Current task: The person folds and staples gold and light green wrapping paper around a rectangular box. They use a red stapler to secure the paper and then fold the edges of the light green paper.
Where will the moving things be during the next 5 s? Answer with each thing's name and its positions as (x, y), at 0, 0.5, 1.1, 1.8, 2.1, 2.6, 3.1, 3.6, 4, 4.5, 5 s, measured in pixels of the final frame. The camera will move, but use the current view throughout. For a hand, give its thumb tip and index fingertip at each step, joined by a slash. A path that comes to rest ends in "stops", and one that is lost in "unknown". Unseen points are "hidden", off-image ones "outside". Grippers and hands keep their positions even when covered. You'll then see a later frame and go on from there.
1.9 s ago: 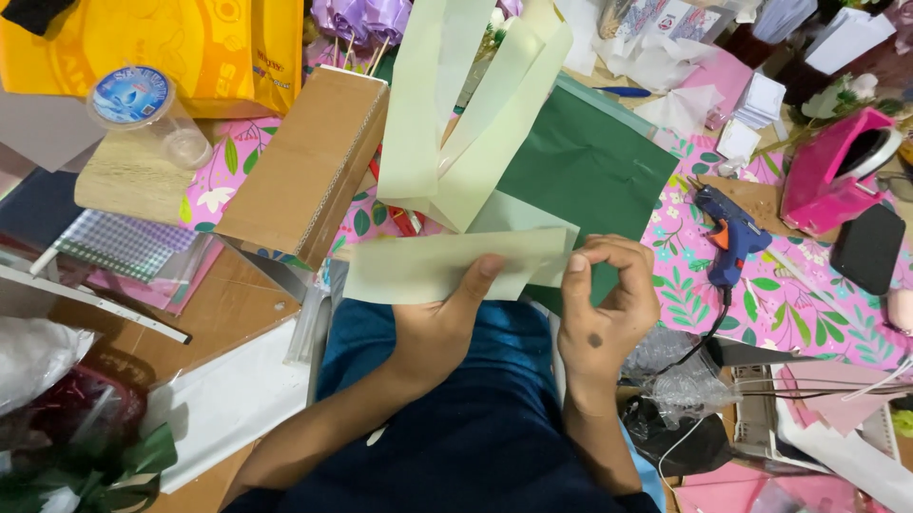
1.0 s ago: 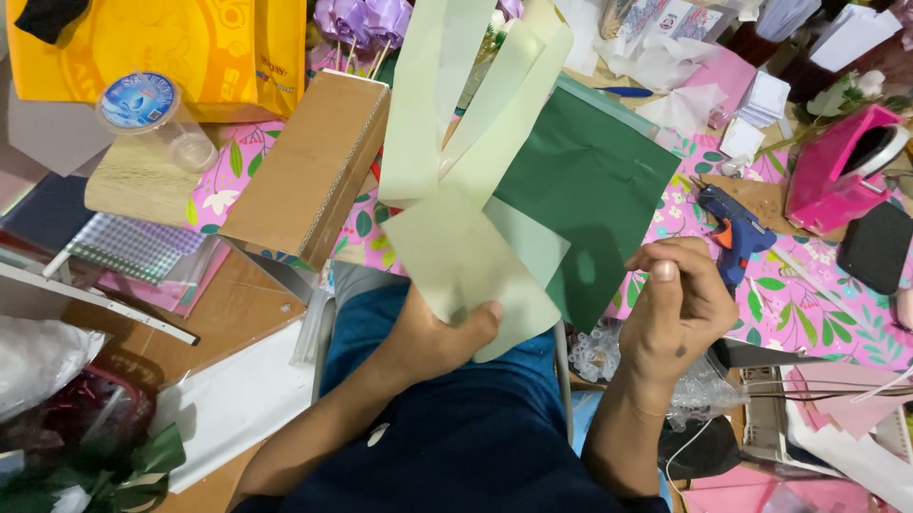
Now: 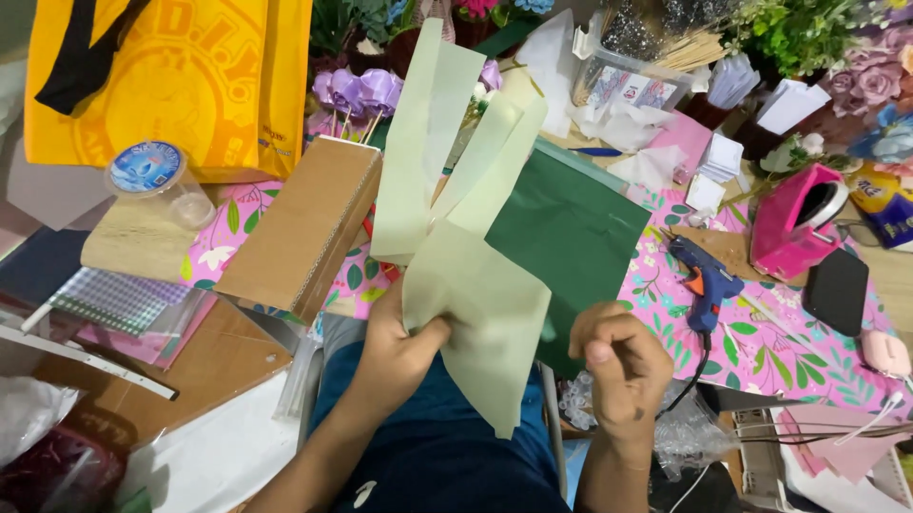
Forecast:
light green paper sheet: (481, 316) (491, 314) (496, 308) (503, 311) (513, 310) (489, 305) (481, 303) (494, 306) (501, 304) (523, 318) (537, 336)
left hand: (446, 317)/(466, 282) (460, 313)/(473, 273) (457, 313)/(477, 273) (473, 318)/(489, 285) (485, 322)/(495, 292) (475, 321)/(470, 289) (468, 319)/(463, 299) (481, 320)/(476, 289) (488, 319)/(484, 283) (500, 329)/(505, 305) (505, 350)/(509, 345)
right hand: (593, 339)/(591, 360) (548, 341)/(554, 315) (603, 315)/(605, 281) (637, 332)/(624, 317) (663, 370)/(657, 368) (798, 384)/(792, 357) (820, 340)/(824, 310) (860, 422)/(864, 377) (796, 416)/(801, 379) (785, 394)/(782, 383) (583, 342)/(598, 312)

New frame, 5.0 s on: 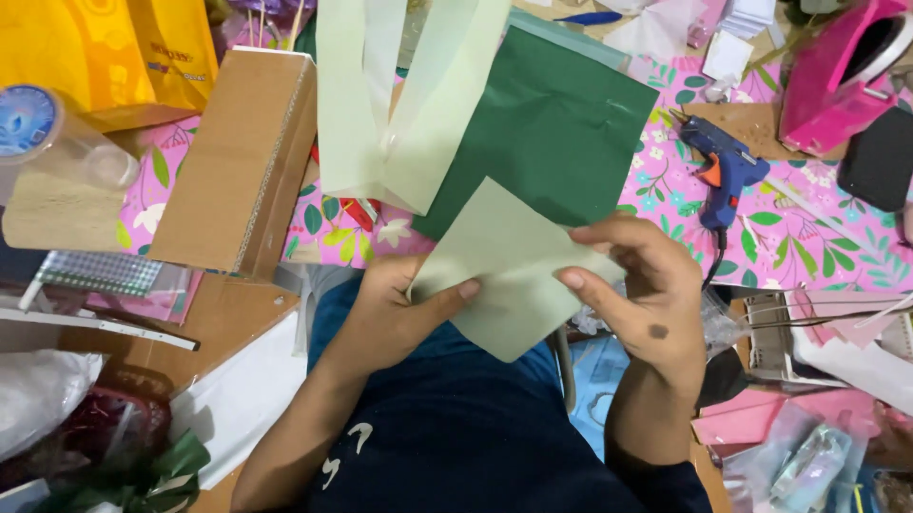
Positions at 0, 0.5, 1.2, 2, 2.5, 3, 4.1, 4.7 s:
light green paper sheet: (511, 271) (488, 252) (495, 337) (490, 332) (490, 333) (488, 327) (490, 339) (492, 328)
left hand: (474, 292)/(481, 284) (368, 298)/(448, 209) (497, 292)/(489, 300) (509, 307)/(497, 319) (510, 308)/(517, 306) (516, 302)/(514, 290) (499, 281)/(512, 252) (489, 281)/(502, 240)
right hand: (565, 272)/(582, 234) (582, 269)/(619, 229) (551, 302)/(563, 266) (537, 285)/(545, 292) (532, 286)/(538, 288) (527, 282)/(540, 291) (524, 287)/(543, 295) (548, 292)/(551, 266)

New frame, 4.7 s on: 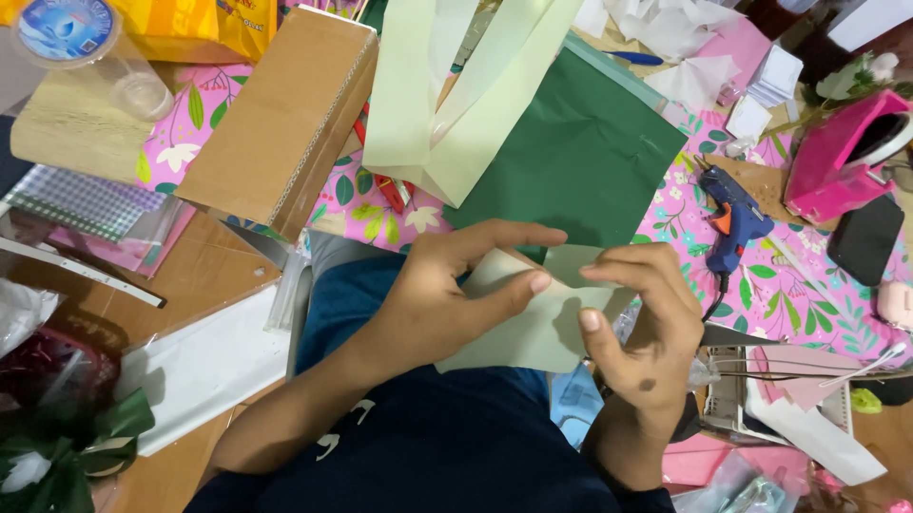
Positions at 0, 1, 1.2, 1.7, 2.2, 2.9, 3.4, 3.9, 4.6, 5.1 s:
light green paper sheet: (531, 325) (561, 359) (560, 360) (559, 366) (565, 364) (557, 372) (556, 373) (556, 374) (570, 373) (574, 364)
left hand: (542, 279)/(558, 242) (556, 277)/(541, 296) (554, 279)/(543, 295) (556, 288)/(544, 298) (548, 290)/(545, 297) (540, 280)/(511, 304) (541, 283)/(511, 311) (536, 287)/(507, 310) (569, 287)/(536, 313) (554, 289)/(537, 314)
right hand: (590, 299)/(592, 276) (563, 294)/(565, 303) (560, 293)/(563, 305) (568, 293)/(562, 307) (576, 289)/(574, 306) (548, 302)/(556, 313) (550, 305)/(556, 314) (545, 308)/(551, 317) (560, 300)/(561, 315) (578, 294)/(578, 309)

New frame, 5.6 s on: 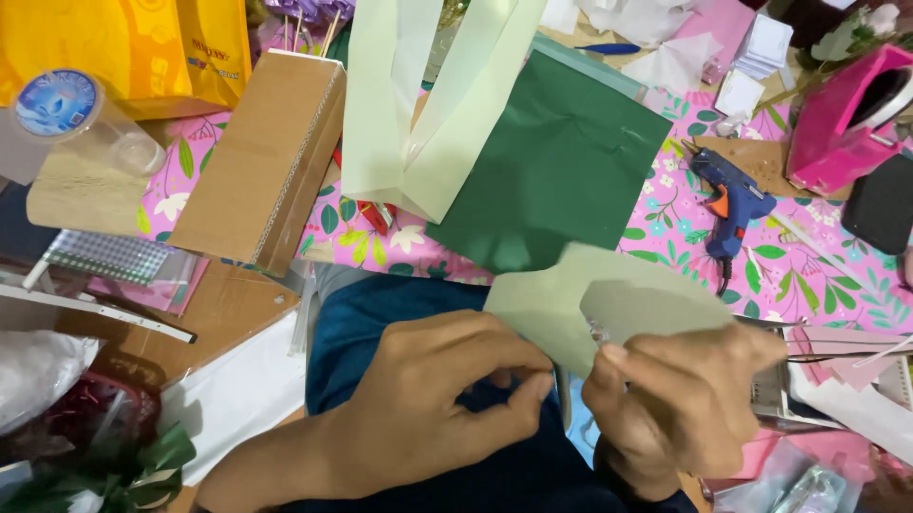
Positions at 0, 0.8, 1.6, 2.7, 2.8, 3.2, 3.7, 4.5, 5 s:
light green paper sheet: (592, 299) (598, 306) (534, 282) (534, 298) (533, 298) (541, 357) (558, 307) (539, 353) (561, 278)
left hand: (547, 369)/(543, 369) (526, 334)/(529, 326) (526, 337)/(521, 341) (512, 341)/(507, 346) (511, 337)/(504, 345) (494, 338)/(492, 336) (557, 344)/(534, 330) (537, 326)/(542, 323) (529, 321)/(534, 317)
right hand: (598, 351)/(608, 345) (581, 322)/(551, 339) (547, 316)/(544, 338) (539, 323)/(546, 329) (538, 323)/(546, 328) (579, 309)/(582, 313) (555, 321)/(553, 324) (573, 309)/(568, 308) (532, 316)/(544, 325)

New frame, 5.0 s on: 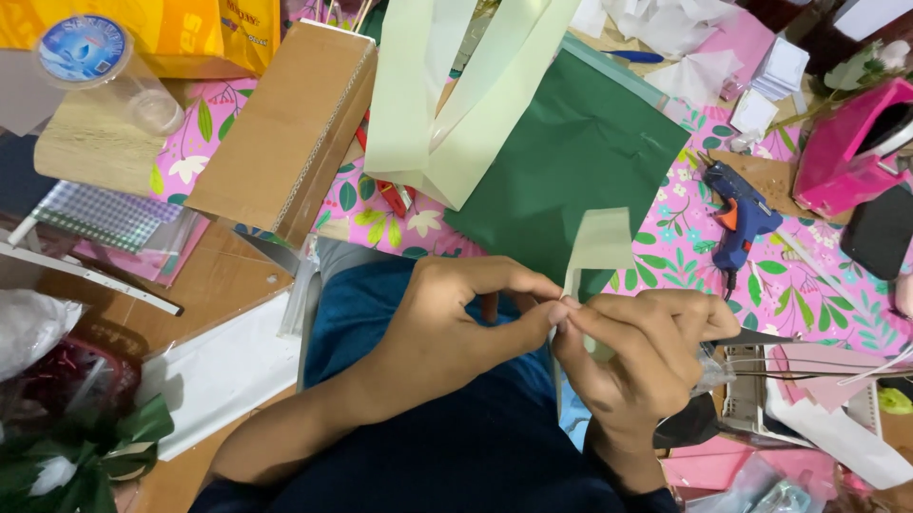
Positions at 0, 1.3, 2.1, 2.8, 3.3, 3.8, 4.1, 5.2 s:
light green paper sheet: (592, 271) (566, 321) (654, 206) (565, 194) stops
small piece of clear tape: hidden (567, 316) (498, 276) (504, 266) (595, 273) (847, 345) (852, 284) hidden
left hand: (561, 309)/(565, 305) (543, 317)/(539, 327) (481, 275)/(487, 288) (492, 264)/(494, 271) (539, 298)/(546, 287) (547, 301)/(556, 293) (550, 303)/(557, 294) (544, 302)/(550, 298)
right hand: (559, 306)/(570, 316) (594, 307)/(592, 309) (761, 210)/(783, 207) (612, 182)/(643, 147) (595, 286)/(589, 290) (865, 341)/(870, 342) (855, 292)/(861, 288) (895, 315)/(892, 280)

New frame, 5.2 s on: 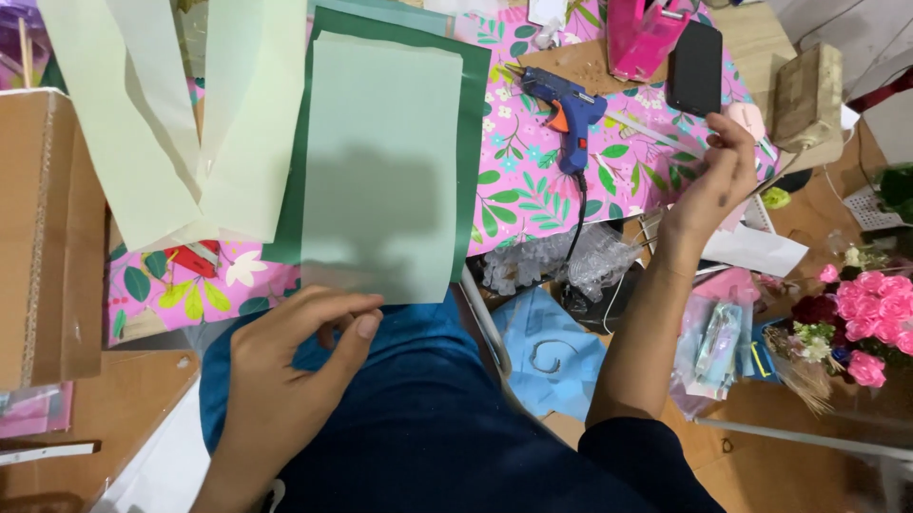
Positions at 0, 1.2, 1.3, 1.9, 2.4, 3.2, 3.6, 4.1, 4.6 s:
light green paper sheet: (381, 168) (381, 168) (381, 168) (381, 168) (388, 145) (388, 136) (386, 144) stops
left hand: (373, 314)/(381, 306) (331, 310)/(343, 293) (305, 304)/(317, 284) (376, 256)/(362, 229) (439, 195)/(399, 129) (439, 193)/(403, 127) (438, 195)/(402, 129) (434, 199)/(398, 146) (429, 208)/(392, 148)
right hand: (720, 155)/(707, 124) (671, 227)/(665, 186) (673, 224)/(667, 188) (661, 196)/(679, 186) (646, 214)/(653, 191) (655, 233)/(649, 216) (590, 196)/(568, 172) (315, 84)/(325, 41) (323, 79)/(332, 35)

